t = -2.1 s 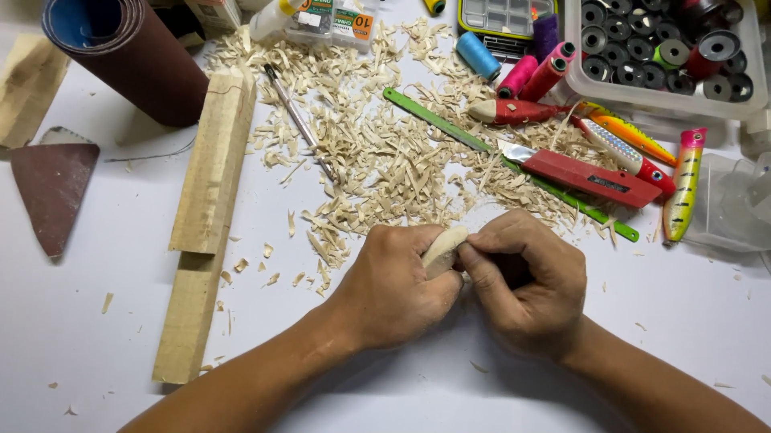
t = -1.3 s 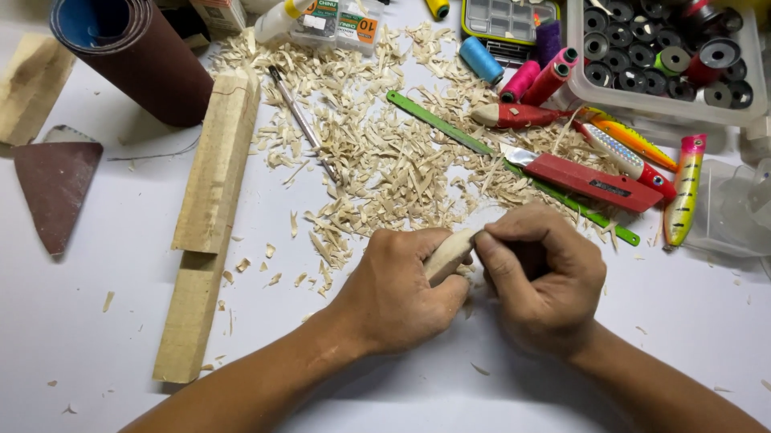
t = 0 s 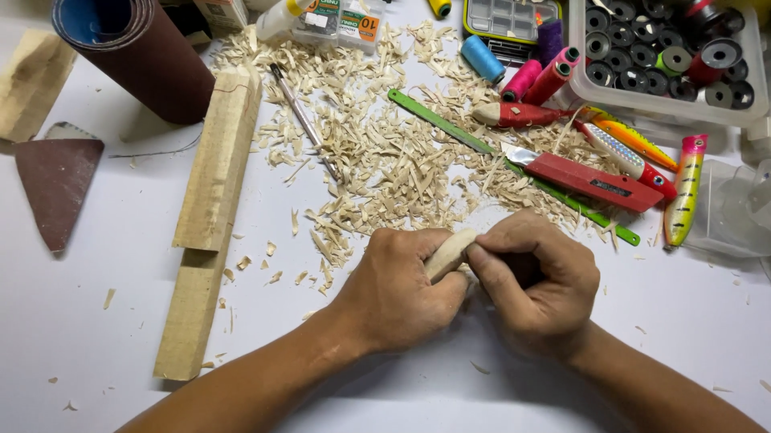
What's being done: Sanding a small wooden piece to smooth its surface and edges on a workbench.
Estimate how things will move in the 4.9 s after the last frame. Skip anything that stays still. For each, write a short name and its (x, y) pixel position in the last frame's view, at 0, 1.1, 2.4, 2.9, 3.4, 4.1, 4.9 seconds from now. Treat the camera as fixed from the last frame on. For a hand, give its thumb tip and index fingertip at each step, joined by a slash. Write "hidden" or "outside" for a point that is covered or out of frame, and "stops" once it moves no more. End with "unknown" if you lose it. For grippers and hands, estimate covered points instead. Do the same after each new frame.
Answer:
small carved wooden lure body: (448, 255) (437, 240) (460, 204) (457, 191) (453, 186) (461, 202) (512, 206)
folded maroon sandpaper piece: (519, 267) (502, 229) (475, 253) stops
left hand: (452, 278)/(436, 288) (469, 244)/(452, 274) (418, 201)/(426, 180) (438, 207)/(418, 163) (427, 204)/(415, 166) (443, 223)/(426, 194) (464, 231)/(407, 160)
right hand: (478, 248)/(485, 249) (500, 213)/(501, 182) (529, 194)/(511, 187) (506, 202)/(511, 185) (493, 211)/(507, 191) (487, 215)/(504, 189) (519, 216)/(554, 181)

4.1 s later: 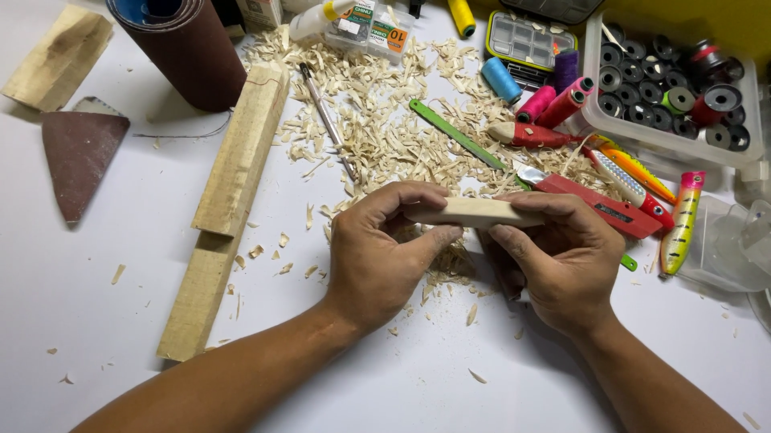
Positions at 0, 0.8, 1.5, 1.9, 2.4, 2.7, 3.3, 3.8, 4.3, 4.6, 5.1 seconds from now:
small carved wooden lure body: (475, 213) (524, 220) (537, 222) (534, 217) (522, 223) (499, 217) (448, 191) (442, 239) (457, 254) (462, 254) (466, 261)
folded maroon sandpaper piece: (502, 265) (502, 265) (502, 265) (502, 265) (502, 265) (502, 265) (531, 225) (552, 243) (549, 266) (538, 256) (554, 256)
left hand: (457, 231)/(444, 201) (477, 239)/(431, 166) (472, 239)/(443, 180) (477, 243)/(446, 186) (448, 247)/(453, 189) (476, 236)/(464, 208) (434, 202)/(432, 177) (477, 243)/(473, 185) (464, 272)/(478, 207) (469, 279)/(481, 221) (486, 281)/(494, 219)
right hand: (497, 228)/(515, 204) (530, 231)/(566, 200) (539, 242)/(582, 223) (546, 234)/(591, 215) (558, 227)/(598, 214) (575, 194)/(571, 203) (529, 235)/(526, 192) (552, 268)/(532, 210) (533, 255)/(524, 251) (515, 239)/(521, 245) (525, 236)/(533, 241)

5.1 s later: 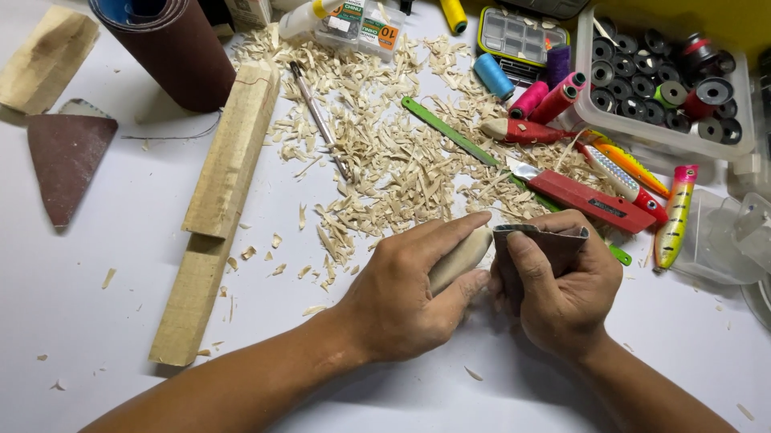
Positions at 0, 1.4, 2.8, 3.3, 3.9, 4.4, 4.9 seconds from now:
small carved wooden lure body: (460, 259) (457, 259) (454, 259) (455, 259) (460, 268) (457, 270) (439, 243)
folded maroon sandpaper piece: (546, 253) (523, 272) (544, 252) (546, 248) (538, 240) (538, 241) (511, 247)
left hand: (480, 279)/(487, 216) (456, 261)/(483, 224) (464, 272)/(475, 223) (464, 272)/(479, 231) (461, 281)/(490, 260) (465, 285)/(473, 287) (441, 218)/(433, 193)
right hand: (518, 232)/(527, 238) (482, 261)/(494, 256) (509, 232)/(522, 244) (508, 231)/(523, 248) (512, 238)/(524, 241) (511, 235)/(515, 221) (476, 246)/(491, 201)

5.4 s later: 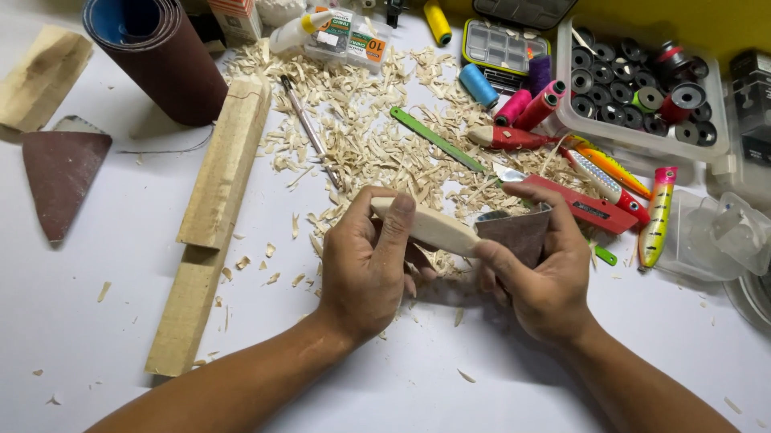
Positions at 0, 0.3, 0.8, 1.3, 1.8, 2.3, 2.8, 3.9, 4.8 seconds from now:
small carved wooden lure body: (428, 226) (446, 221) (459, 239) (466, 247) (470, 254) (469, 247) (474, 262) (457, 254) (458, 238)
folded maroon sandpaper piece: (516, 237) (539, 226) (548, 225) (537, 220) (539, 217) (539, 218) (548, 220) (546, 231) (567, 216)
left hand: (409, 201)/(417, 214) (421, 207)/(427, 234) (443, 221)/(424, 279) (430, 221)/(420, 297) (435, 230)/(433, 302) (433, 220)/(429, 296) (483, 281)/(448, 305) (463, 271)/(461, 219) (456, 258)/(455, 219)
right hand: (478, 244)/(503, 193) (511, 218)/(527, 181) (527, 209)/(532, 181) (539, 204)/(528, 184) (545, 197)/(534, 181) (541, 200)/(533, 183) (534, 198)/(537, 181) (524, 219)/(544, 186) (518, 208)/(561, 176)

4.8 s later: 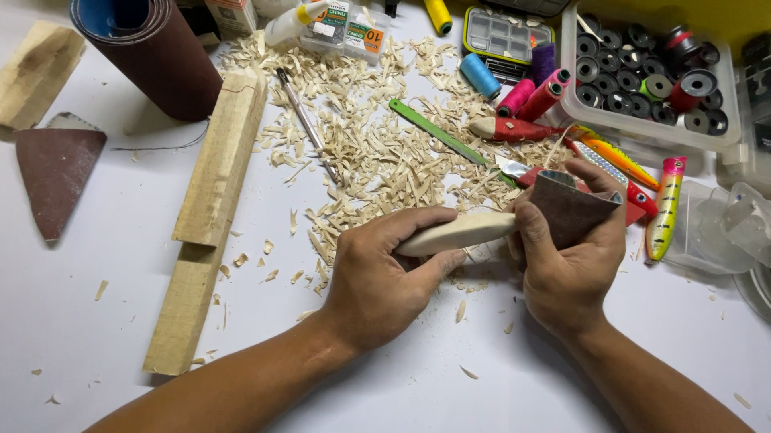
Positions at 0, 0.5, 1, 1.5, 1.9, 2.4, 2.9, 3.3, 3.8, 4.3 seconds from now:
small carved wooden lure body: (459, 233) (468, 227) (439, 223) (444, 232) (459, 260) (453, 260) (451, 258) (451, 256) stops
folded maroon sandpaper piece: (571, 210) (575, 210) (525, 246) (539, 238) (538, 237) (527, 237) (527, 236) (516, 257) (527, 235) (511, 255)
left hand: (457, 255)/(455, 214) (446, 228)/(449, 227) (456, 232)/(439, 211) (455, 247)/(458, 174) (461, 296)/(480, 215) (447, 292)/(478, 210) (446, 290)/(477, 210) (458, 287)/(475, 209) (444, 288)/(473, 204) (447, 285)/(472, 204)
right hand: (521, 202)/(565, 169) (532, 197)/(571, 163) (477, 251)/(516, 195) (523, 232)/(534, 227) (517, 224)/(529, 229) (502, 228)/(519, 229) (497, 225)/(517, 232) (483, 246)/(499, 247) (496, 221)/(514, 226) (474, 248)/(494, 257)

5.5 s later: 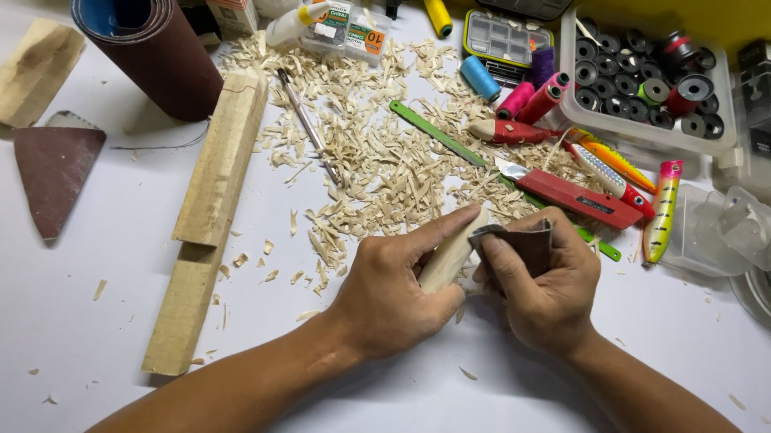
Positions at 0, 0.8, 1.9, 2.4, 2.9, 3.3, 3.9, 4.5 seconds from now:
folded maroon sandpaper piece: (522, 249) (508, 263) (515, 253) (503, 268) (523, 245) (499, 269) (536, 238) (510, 261)
right hand: (487, 238)/(502, 244) (468, 262)/(487, 265) (474, 248)/(496, 257) (468, 265)/(490, 277) (481, 243)/(503, 250) (470, 259)/(490, 265) (501, 231)/(524, 239) (474, 262)/(492, 268)

